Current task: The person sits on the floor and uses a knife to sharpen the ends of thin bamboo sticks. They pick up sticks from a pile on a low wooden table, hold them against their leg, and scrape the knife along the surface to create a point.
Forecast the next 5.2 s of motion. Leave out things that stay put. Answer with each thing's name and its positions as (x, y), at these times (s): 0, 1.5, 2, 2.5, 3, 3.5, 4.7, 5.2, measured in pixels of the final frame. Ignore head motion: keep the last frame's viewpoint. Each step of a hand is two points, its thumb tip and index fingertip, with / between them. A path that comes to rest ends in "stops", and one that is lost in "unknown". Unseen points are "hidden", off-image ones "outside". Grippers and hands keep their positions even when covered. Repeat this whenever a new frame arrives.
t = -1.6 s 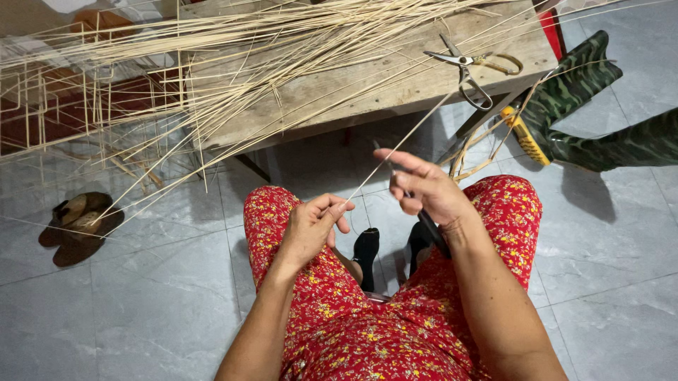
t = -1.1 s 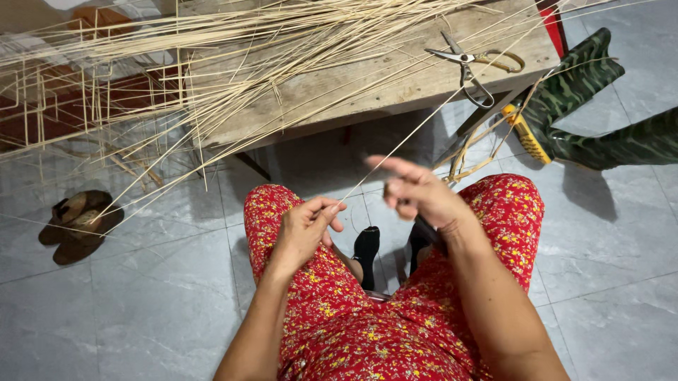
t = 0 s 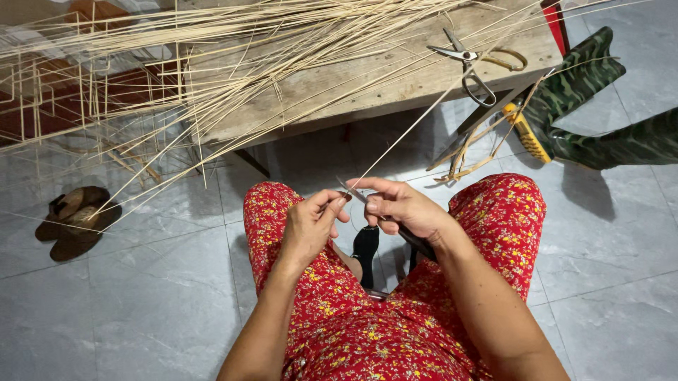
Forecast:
black-handled knife: (390, 219) (409, 211) (408, 214) (427, 195) (406, 205) (420, 192) (451, 139) (510, 92)
thin bamboo stick: (424, 116) (419, 111) (421, 110) (417, 122) (426, 130) (442, 122) (433, 110) (429, 69)
left hand: (341, 201)/(346, 200) (335, 204)/(345, 203) (336, 204)/(339, 206) (304, 217)/(310, 219) (338, 212)/(342, 176) (374, 208)/(365, 190) (329, 180)/(334, 167) (336, 100)/(335, 99)
right hand: (371, 201)/(354, 181) (384, 180)/(367, 160) (385, 179)/(368, 160) (414, 155)/(399, 133) (390, 172)/(375, 151) (410, 152)/(401, 148) (447, 97)/(439, 102) (496, 78)/(505, 67)

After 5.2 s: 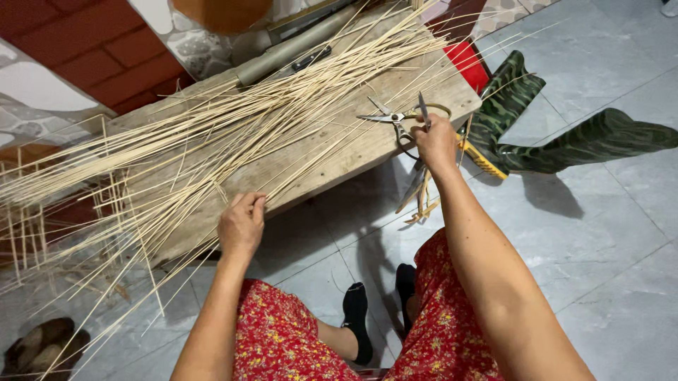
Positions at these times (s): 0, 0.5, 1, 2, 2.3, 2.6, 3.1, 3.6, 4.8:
black-handled knife: (429, 138) (437, 145) (456, 144) (429, 130) (429, 122) (425, 135) (419, 161) (345, 171) (464, 169)
metal scissors: (404, 121) (403, 120) (413, 127) (401, 124) (397, 123) (394, 121) (389, 120) (374, 131) (374, 131)
thin bamboo stick: hidden hidden hidden hidden hidden hidden hidden (244, 209) (288, 243)
left hand: (262, 196)/(263, 194) (260, 195)/(260, 187) (260, 197)/(260, 186) (227, 196)/(223, 190) (208, 184)/(204, 181) (208, 179)/(207, 180) (182, 167)/(180, 160) (179, 234)/(176, 225) outside
right hand: (412, 128)/(417, 116) (416, 136)/(418, 112) (431, 143)/(435, 127) (416, 136)/(420, 123) (412, 126)/(414, 114) (402, 129)/(404, 117) (398, 120)/(393, 117) (332, 142)/(316, 130) (493, 115)/(498, 121)

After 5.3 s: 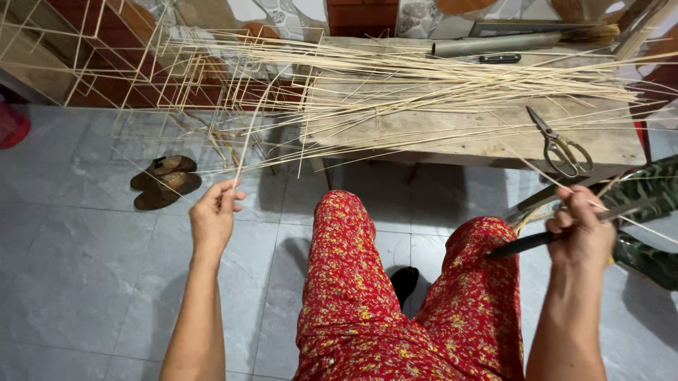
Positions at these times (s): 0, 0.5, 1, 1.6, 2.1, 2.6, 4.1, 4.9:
black-handled knife: (556, 234) (439, 238) (469, 243) (451, 249) (459, 281) (454, 291) (452, 293) (453, 297)
thin bamboo stick: (260, 106) (392, 224) (409, 234) (411, 236) (417, 230) (420, 230) (431, 227) (431, 227)
left hand: (231, 191)/(235, 183) (298, 207)/(301, 198) (384, 249)/(394, 246) (444, 230)/(450, 217) (439, 227)/(444, 218) (441, 227)/(443, 218) (442, 228)/(443, 219) (429, 232)/(430, 221)
right hand: (579, 192)/(580, 189) (421, 217)/(414, 213) (460, 215)/(451, 215) (424, 243)/(420, 246) (480, 247)/(456, 212) (468, 256)/(452, 223) (464, 260)/(452, 226) (460, 252)/(444, 224)

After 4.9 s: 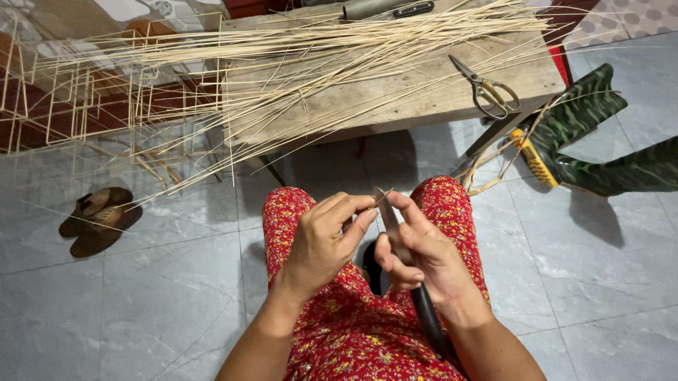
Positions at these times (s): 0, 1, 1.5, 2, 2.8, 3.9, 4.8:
black-handled knife: (411, 269) (415, 269) (424, 263) (426, 261) (416, 258) (404, 273) (371, 300)
thin bamboo stick: (373, 206) (379, 196) (383, 195) (391, 188) (398, 174) (389, 174) (389, 150)
left hand: (372, 212)/(371, 201) (366, 214)/(367, 205) (365, 220)/(369, 204) (361, 215)/(367, 208) (365, 208)/(363, 199) (374, 199)/(368, 190) (425, 116)/(408, 122)
right hand: (408, 224)/(388, 198) (406, 219)/(385, 193) (412, 215)/(392, 189) (418, 212)/(397, 188) (409, 214)/(386, 190) (387, 223)/(369, 204) (337, 259)/(320, 248)

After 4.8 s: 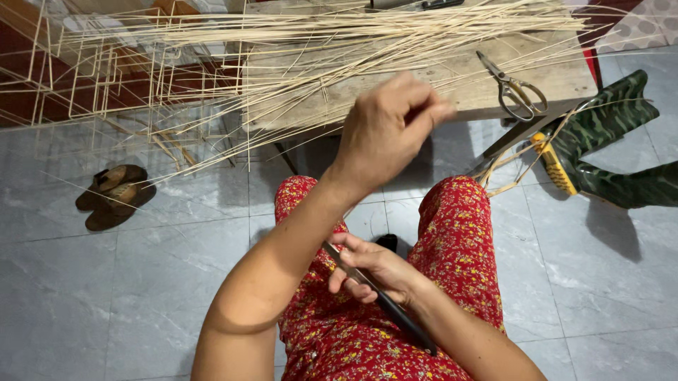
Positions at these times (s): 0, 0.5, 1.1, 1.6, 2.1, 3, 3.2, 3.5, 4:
black-handled knife: (376, 294) (400, 268) (397, 263) (401, 254) (386, 266) (426, 243) (444, 236) (458, 219) (435, 228)
thin bamboo stick: (408, 143) (425, 150) (338, 162) (350, 153) (358, 119) (311, 100) (276, 100) (226, 94) (315, 110)
split bamboo sliver: hidden (432, 164) (429, 163) (424, 166) (420, 170) (392, 183) (390, 186) (418, 149) (351, 219)
left hand: (450, 110)/(431, 115) (390, 191)/(385, 171) (356, 113)/(371, 112) (351, 198)/(348, 194) (349, 206)/(344, 202) (306, 221)/(307, 219) (285, 226)/(286, 220) (277, 221)/(293, 222) (340, 250)/(353, 250)
right hand: (345, 250)/(328, 238) (383, 221)/(367, 209) (379, 219)/(365, 206) (387, 209)/(370, 192) (371, 218)/(354, 201) (428, 192)/(410, 172) (452, 187)/(437, 164) (454, 190)/(462, 147) (387, 232)/(353, 202)

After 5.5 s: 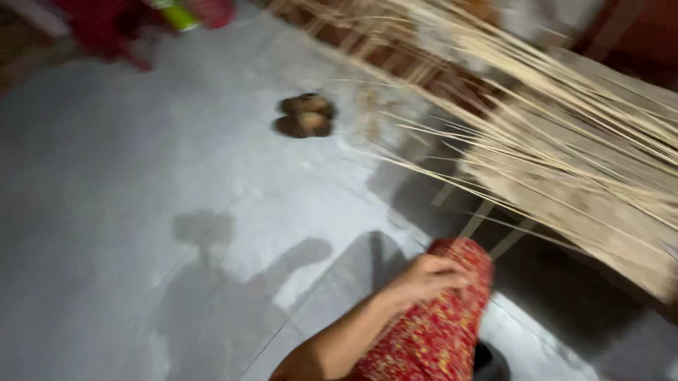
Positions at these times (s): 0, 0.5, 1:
thin bamboo stick: (475, 222) (488, 229) (494, 235)
split bamboo sliver: (512, 239) (506, 258) (535, 258)
left hand: (464, 281)/(471, 281) (472, 289)/(475, 294) (461, 293)/(468, 293)

